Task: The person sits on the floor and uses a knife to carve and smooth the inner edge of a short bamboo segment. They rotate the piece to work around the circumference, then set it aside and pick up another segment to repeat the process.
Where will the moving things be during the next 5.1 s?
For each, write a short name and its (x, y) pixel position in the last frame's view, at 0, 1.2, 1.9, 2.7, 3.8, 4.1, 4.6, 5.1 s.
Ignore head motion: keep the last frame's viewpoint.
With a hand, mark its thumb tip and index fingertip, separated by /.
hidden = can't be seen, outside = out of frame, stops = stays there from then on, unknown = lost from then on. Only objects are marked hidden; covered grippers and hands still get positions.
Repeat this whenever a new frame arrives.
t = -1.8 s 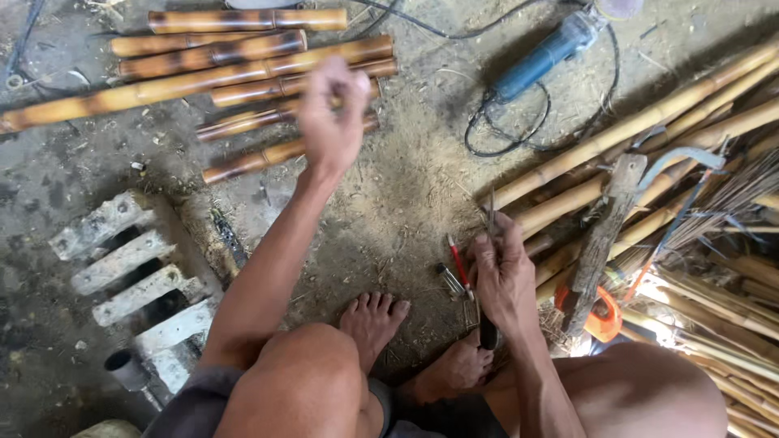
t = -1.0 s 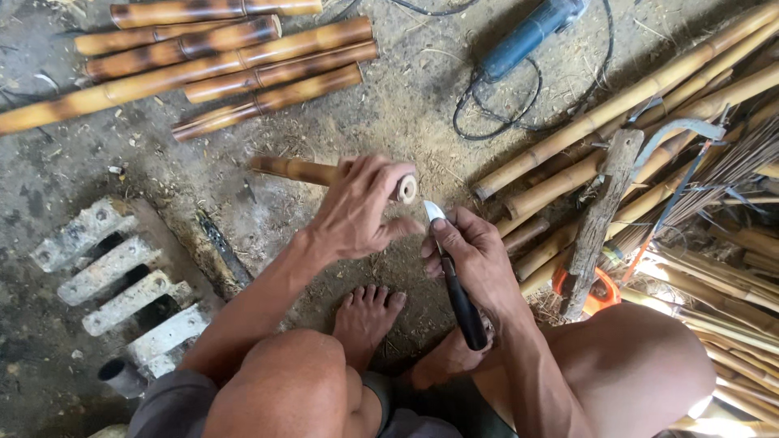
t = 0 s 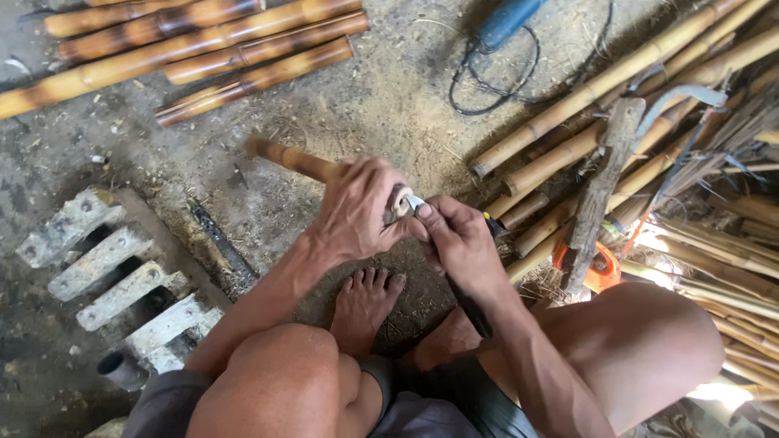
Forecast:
short scorched bamboo segment: (325, 172) (323, 165) (331, 165) (330, 165) (336, 163) (334, 166) (343, 156) (338, 155)
left hand: (427, 233)/(401, 192) (425, 229)/(403, 191) (437, 232)/(415, 173) (435, 224)/(413, 186) (440, 240)/(418, 189) (437, 242)/(416, 203) (435, 229)/(426, 177) (440, 217)/(418, 175)
right hand: (421, 206)/(419, 234) (420, 203)/(418, 231) (427, 200)/(408, 206) (436, 199)/(416, 200) (425, 206)/(412, 225) (427, 208)/(413, 225) (433, 204)/(416, 210) (440, 195)/(421, 198)

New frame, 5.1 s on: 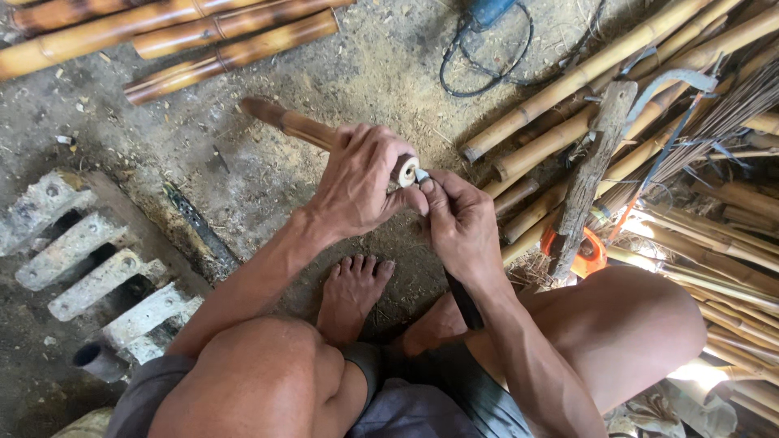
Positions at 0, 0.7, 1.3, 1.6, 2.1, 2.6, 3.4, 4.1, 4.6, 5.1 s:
black-handled carving knife: (448, 255) (447, 252) (451, 261) (451, 257) (453, 248) (453, 249) (451, 253) (446, 248) (441, 236) (442, 256)
left hand: (430, 203)/(408, 158) (429, 215)/(402, 178) (427, 235)/(404, 180) (422, 234)/(395, 198) (426, 194)/(404, 167) (416, 205)/(397, 180) (414, 212)/(382, 188) (416, 214)/(383, 193) (400, 178)/(390, 185) (421, 220)/(395, 168)
right hand: (431, 180)/(411, 183) (424, 182)/(407, 188) (414, 197)/(402, 217) (407, 203)/(397, 221) (424, 183)/(407, 191) (416, 190)/(400, 196) (409, 189)/(394, 204) (408, 193)/(397, 197) (427, 176)/(410, 182) (415, 191)/(397, 191)

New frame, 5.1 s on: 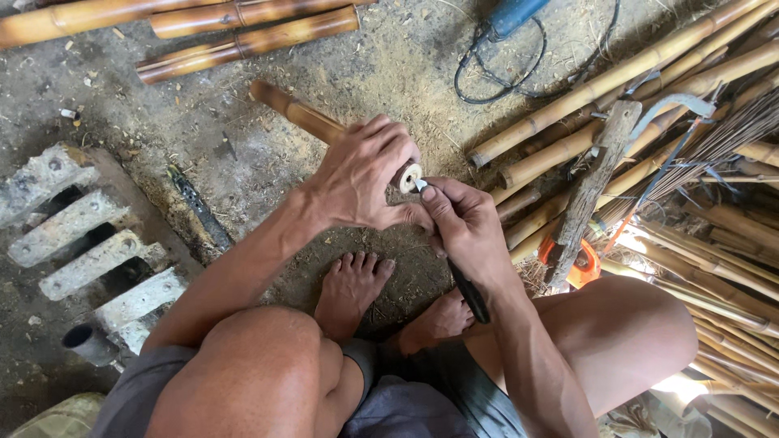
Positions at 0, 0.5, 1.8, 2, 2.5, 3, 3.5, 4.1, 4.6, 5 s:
black-handled carving knife: (452, 255) (456, 250) (473, 230) (470, 231) (467, 237) (464, 245) (459, 263) (458, 253) (465, 255) (465, 257)
short scorched bamboo segment: (330, 131) (332, 131) (308, 135) (281, 125) (256, 125) stops
short scorched bamboo segment: (248, 45) (248, 45) (248, 45) (248, 45) (248, 60) (323, 111) (347, 141) stops
left hand: (433, 219)/(409, 166) (441, 211)/(415, 162) (429, 169)/(418, 170) (392, 123)/(384, 136) (344, 63)/(338, 21) (413, 162)/(404, 134) (441, 223)/(427, 162) (435, 212)/(417, 179) (445, 217)/(420, 177) (434, 217)/(415, 189)
right hand: (430, 190)/(411, 189) (438, 182)/(421, 179) (485, 170)/(465, 162) (478, 173)/(458, 168) (466, 179)/(452, 184) (451, 183)/(434, 192) (429, 189)/(416, 209) (439, 188)/(425, 209) (436, 185)/(420, 197) (433, 192)/(421, 208)

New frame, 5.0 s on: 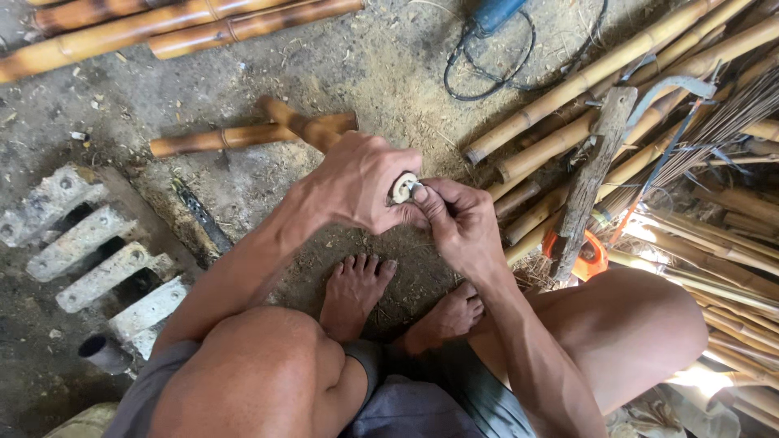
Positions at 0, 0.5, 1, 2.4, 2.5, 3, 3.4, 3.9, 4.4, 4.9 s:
short scorched bamboo segment: (332, 144) (337, 131) (334, 127) (326, 132) (326, 134) (333, 129) (335, 132) (335, 132) (321, 126) (328, 129)
left hand: (422, 212)/(402, 187) (430, 215)/(424, 161) (429, 201)/(420, 156) (430, 242)/(415, 182) (427, 241)/(415, 187) (431, 195)/(421, 153) (434, 198)/(423, 158) (438, 214)/(416, 173) (432, 224)/(413, 169) (439, 212)/(417, 163)
right hand: (417, 187)/(407, 204) (428, 182)/(411, 191) (430, 174)/(412, 186) (417, 192)/(409, 193) (408, 193)/(404, 191) (432, 177)/(415, 191) (427, 180)/(414, 190) (426, 187)/(415, 199) (418, 186)/(411, 201) (428, 182)/(421, 193)

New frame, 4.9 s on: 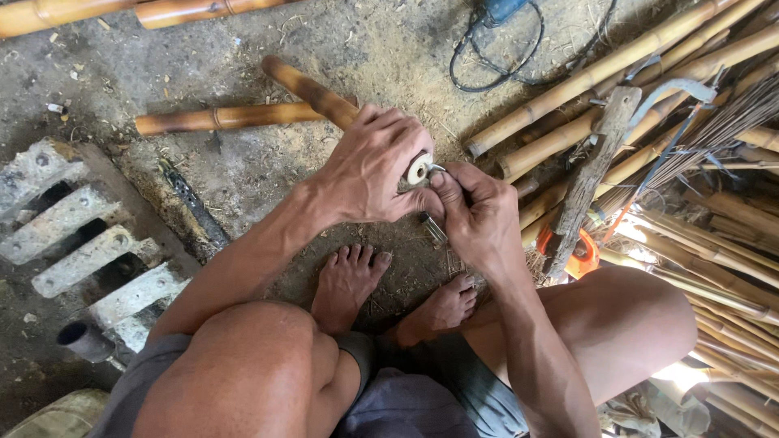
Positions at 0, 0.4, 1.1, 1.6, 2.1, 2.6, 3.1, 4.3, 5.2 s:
black-handled carving knife: (470, 237) (467, 239) (462, 236) (469, 230) (466, 233) (466, 237) (464, 236) (460, 241) (486, 222)
short scorched bamboo segment: (343, 114) (341, 114) (339, 109) (348, 103) (348, 104) (349, 103) (348, 105) (347, 109) (232, 91)
left hand: (447, 206)/(425, 154) (442, 218)/(418, 164) (436, 223)/(415, 160) (442, 194)/(423, 145) (444, 209)/(426, 148) (439, 214)/(419, 167) (443, 224)/(427, 165) (441, 226)/(433, 154) (358, 61)/(339, 51)
right hand: (438, 174)/(429, 185) (428, 176)/(420, 188) (424, 176)/(415, 180) (439, 166)/(428, 169) (433, 174)/(423, 178) (430, 173)/(420, 193) (425, 174)/(423, 190) (417, 178)/(415, 200) (482, 162)/(466, 175)

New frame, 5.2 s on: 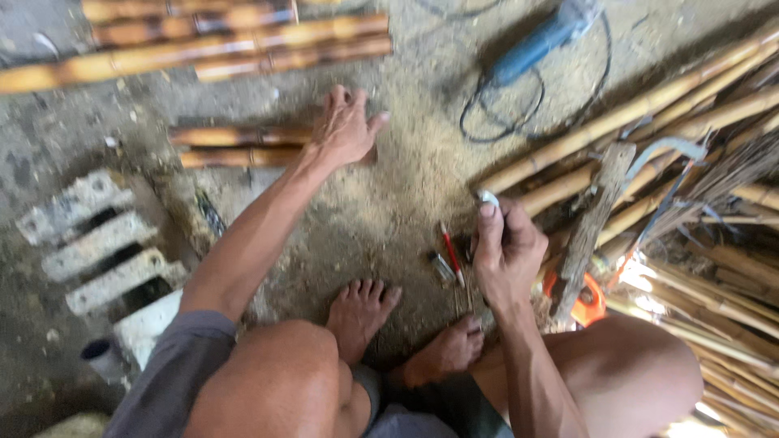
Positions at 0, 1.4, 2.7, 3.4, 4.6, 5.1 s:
black-handled carving knife: (494, 259) (467, 284) (466, 278) (461, 266) (460, 269) (470, 282)
short scorched bamboo segment: (270, 136) (275, 119) stops
short brown bamboo segment: (295, 58) (375, 153) (379, 148) (381, 147) (373, 142) (376, 150)
left hand: (381, 115)/(365, 106) (448, 243)/(434, 190) (456, 229)/(447, 180) (458, 226)/(441, 188) (446, 249)/(431, 185) (448, 256)/(435, 197)
right hand: (490, 205)/(476, 216) (445, 208)/(433, 231) (465, 206)/(441, 214) (456, 203)/(437, 219) (437, 214)/(429, 236) (435, 213)/(434, 248)

